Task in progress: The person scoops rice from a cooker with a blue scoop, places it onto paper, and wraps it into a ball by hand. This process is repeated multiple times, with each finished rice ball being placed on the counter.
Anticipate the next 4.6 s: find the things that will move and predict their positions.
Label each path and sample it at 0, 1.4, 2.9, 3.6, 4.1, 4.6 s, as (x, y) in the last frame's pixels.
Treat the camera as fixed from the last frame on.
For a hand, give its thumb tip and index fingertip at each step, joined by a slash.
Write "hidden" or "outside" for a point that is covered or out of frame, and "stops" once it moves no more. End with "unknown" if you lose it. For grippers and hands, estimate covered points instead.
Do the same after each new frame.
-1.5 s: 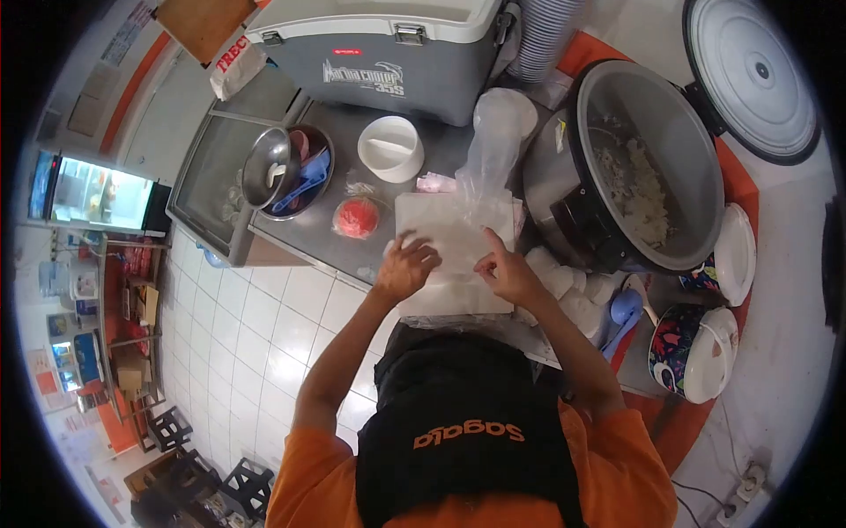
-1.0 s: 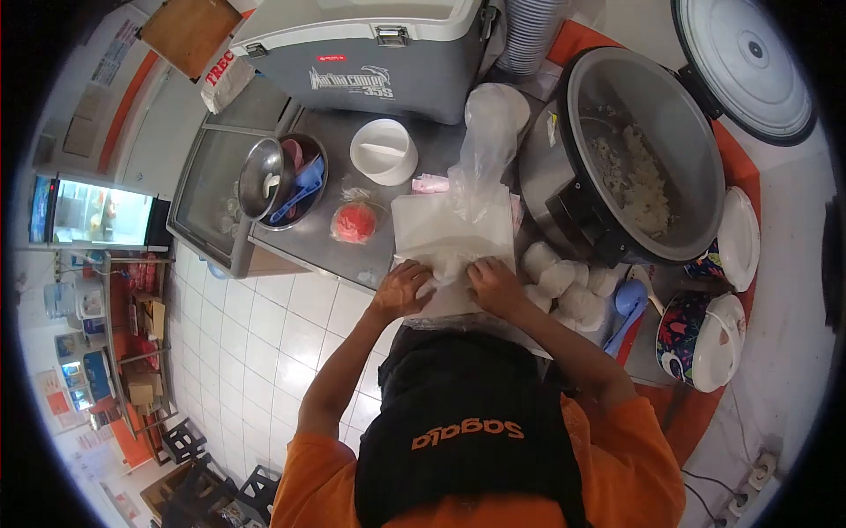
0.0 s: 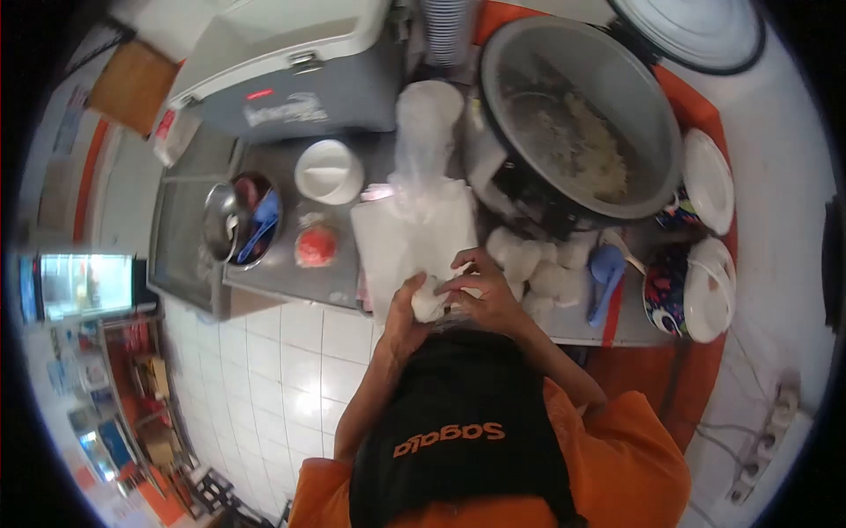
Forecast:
blue plastic scoop: (605, 269) (613, 271) (517, 154) (518, 145) (567, 191) (412, 258)
white paper rice wrap: (428, 302) (570, 258) stops
left hand: (418, 276)/(436, 274) (509, 219)/(496, 186) (573, 212)/(571, 198) (573, 202)/(573, 189) (421, 250)/(407, 227) (421, 299)/(371, 251)
right hand: (452, 296)/(445, 275) (601, 280)/(624, 279) (556, 183)/(561, 182) (557, 173)/(564, 179) (608, 231)/(580, 248) (417, 268)/(440, 254)

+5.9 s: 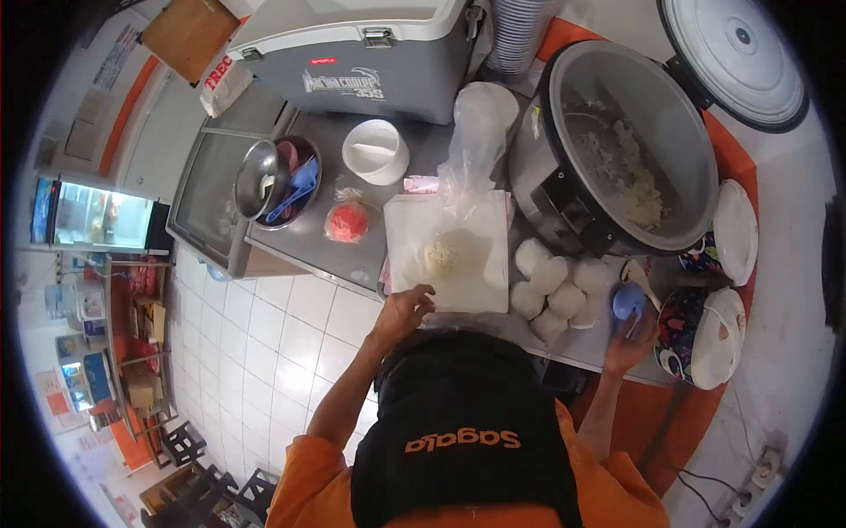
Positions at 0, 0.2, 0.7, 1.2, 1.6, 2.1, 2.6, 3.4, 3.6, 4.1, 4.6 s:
left hand: (432, 308)/(430, 297) (433, 306)/(427, 295) (400, 263)/(397, 258) (403, 270)/(397, 258) (409, 267)/(406, 259) (409, 260)/(405, 242) (444, 290)/(452, 260) (432, 251)/(431, 219) (417, 272)/(423, 265) (416, 263)/(419, 257) (445, 258)/(446, 259)
right hand: (632, 312)/(642, 311) (512, 298)/(522, 279) (475, 253)/(477, 251) (466, 264)/(469, 258) (457, 265)/(463, 258) (470, 256)/(475, 248) (487, 278)/(499, 267) (477, 261)/(474, 241) (483, 273)/(478, 269) (469, 262)/(471, 257) (468, 275)/(471, 267)

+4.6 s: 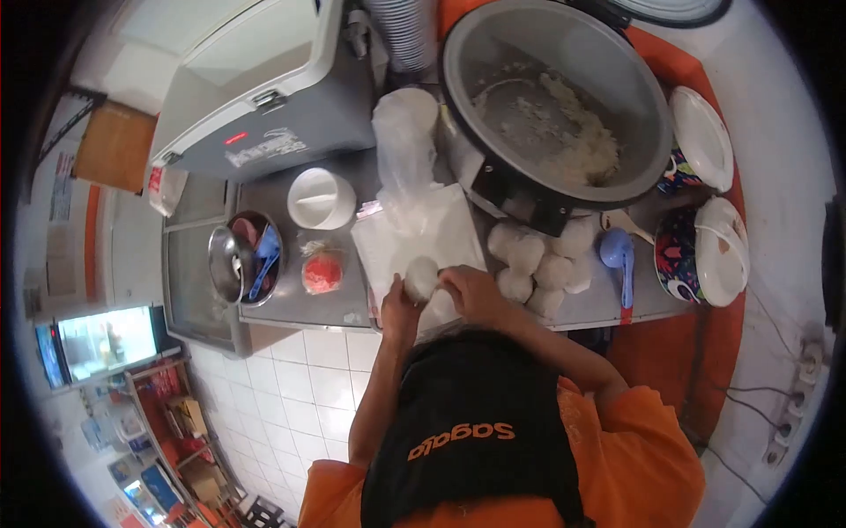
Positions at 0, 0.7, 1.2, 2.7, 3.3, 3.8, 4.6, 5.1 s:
blue plastic scoop: (617, 253) (617, 253) (617, 253) (545, 149) (503, 147) (517, 100) (510, 118) (493, 260)
white paper rice wrap: (422, 277) (570, 312) (597, 285) stops
left hand: (417, 280)/(419, 278) (572, 339)/(572, 288) (568, 305)/(572, 272) (558, 198)/(557, 187) (556, 200)/(555, 187) (555, 205)/(555, 195) (558, 195)/(556, 184) (430, 273)/(423, 262)
right hand: (443, 288)/(443, 280) (569, 311)/(575, 289) (614, 276)/(618, 283) (588, 166)/(590, 160) (554, 171)/(559, 167) (559, 119)/(561, 115) (564, 138)/(573, 160) (531, 300)/(531, 319)

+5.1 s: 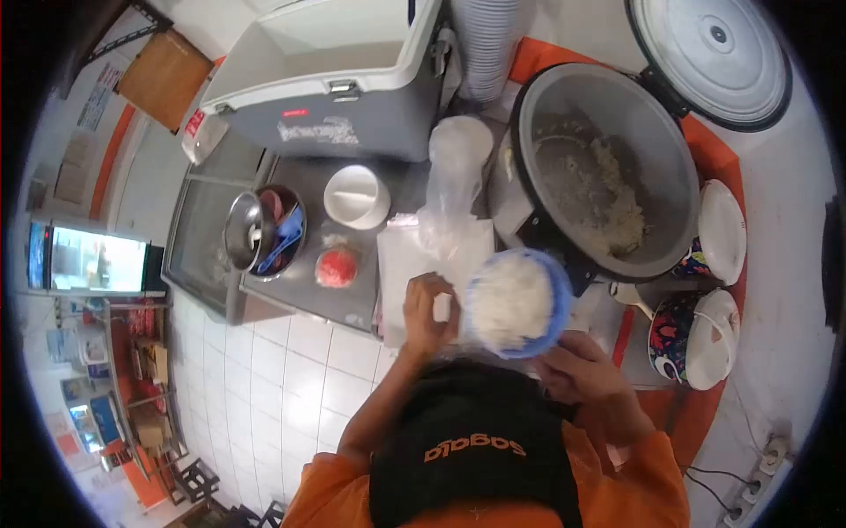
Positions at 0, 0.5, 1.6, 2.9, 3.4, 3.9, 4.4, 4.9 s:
blue plastic scoop: (518, 304) (430, 293) (622, 321) stops
white paper rice wrap: (431, 277) (433, 288) (435, 292) (433, 300) (432, 287) (434, 294) (430, 307) (433, 302)
left hand: (451, 299)/(450, 288) (436, 338)/(392, 292) (425, 347)/(427, 334) (426, 325)/(432, 304) (427, 310)/(423, 291) (402, 310)/(409, 302) (403, 316)/(407, 311) (417, 303)/(420, 296)
right hand: (545, 348)/(539, 364) (435, 307)/(459, 304) (634, 336)/(644, 333) (470, 317)/(480, 297) (444, 261)/(461, 233) (462, 323)/(452, 314) (453, 323)/(456, 316) (453, 315)/(456, 305)

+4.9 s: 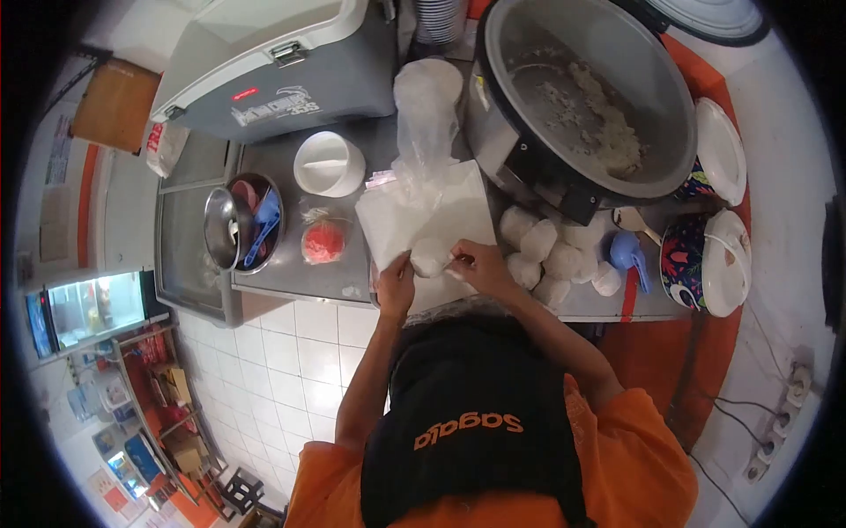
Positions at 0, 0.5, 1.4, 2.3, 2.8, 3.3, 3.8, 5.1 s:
blue plastic scoop: (628, 252) (628, 252) (628, 252) (743, 195) (571, 56) (615, 105) (567, 127) (562, 134)
white paper rice wrap: (428, 257) (508, 284) (636, 216) hidden hidden hidden hidden hidden
left hand: (411, 262)/(413, 254) (518, 306)/(509, 274) (543, 277)/(538, 240) (586, 175)/(582, 165) (591, 179)/(582, 165) (592, 183)/(582, 169) stops
right hand: (451, 268)/(453, 256) (530, 288)/(533, 274) (628, 209)/(636, 209) (741, 243)/(750, 223) (597, 70)/(586, 56) (645, 126)/(648, 124) (613, 158)/(615, 153) (607, 160)/(609, 157)

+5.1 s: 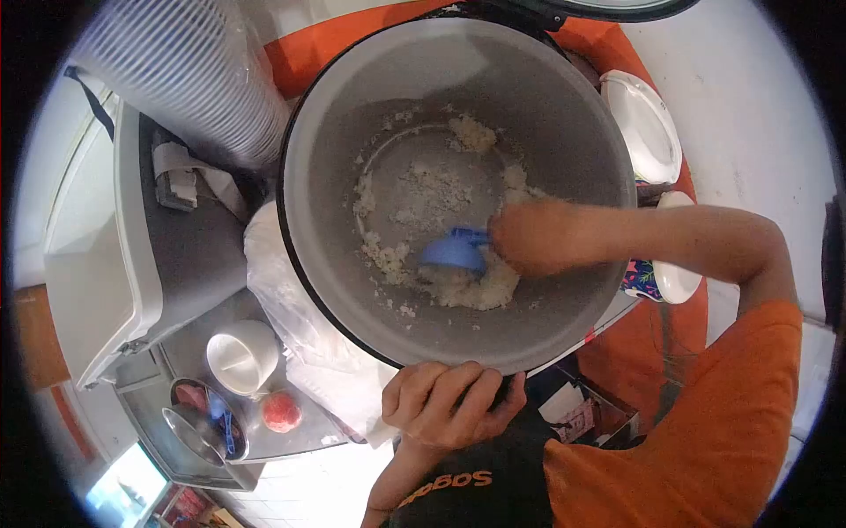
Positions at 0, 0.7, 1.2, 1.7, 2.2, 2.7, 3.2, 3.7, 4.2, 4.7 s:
blue plastic scoop: (453, 255) (473, 231) (387, 404) (364, 379) (556, 332) (590, 305) stops
white paper rice wrap: (344, 389) (344, 389) (366, 383) (370, 382) (368, 381) (372, 388) (374, 400) (369, 392) (366, 387) (360, 376)
left hand: (511, 379)/(491, 377) (494, 416)/(483, 413) (395, 416)/(332, 410) (398, 418)/(329, 412) (406, 429)/(387, 416) (391, 435)/(387, 427) (382, 435)/(368, 431) (354, 418)/(341, 410) (385, 418)/(370, 401) (378, 401)/(363, 387)
right hand: (519, 258)/(520, 244) (554, 308)/(547, 330) (426, 424)/(431, 412) (376, 402)/(403, 386) (559, 357)/(560, 347) (601, 312)/(610, 301) (410, 414)/(404, 401) (390, 390)/(391, 377) (415, 379)/(416, 360) (351, 351)/(352, 333)

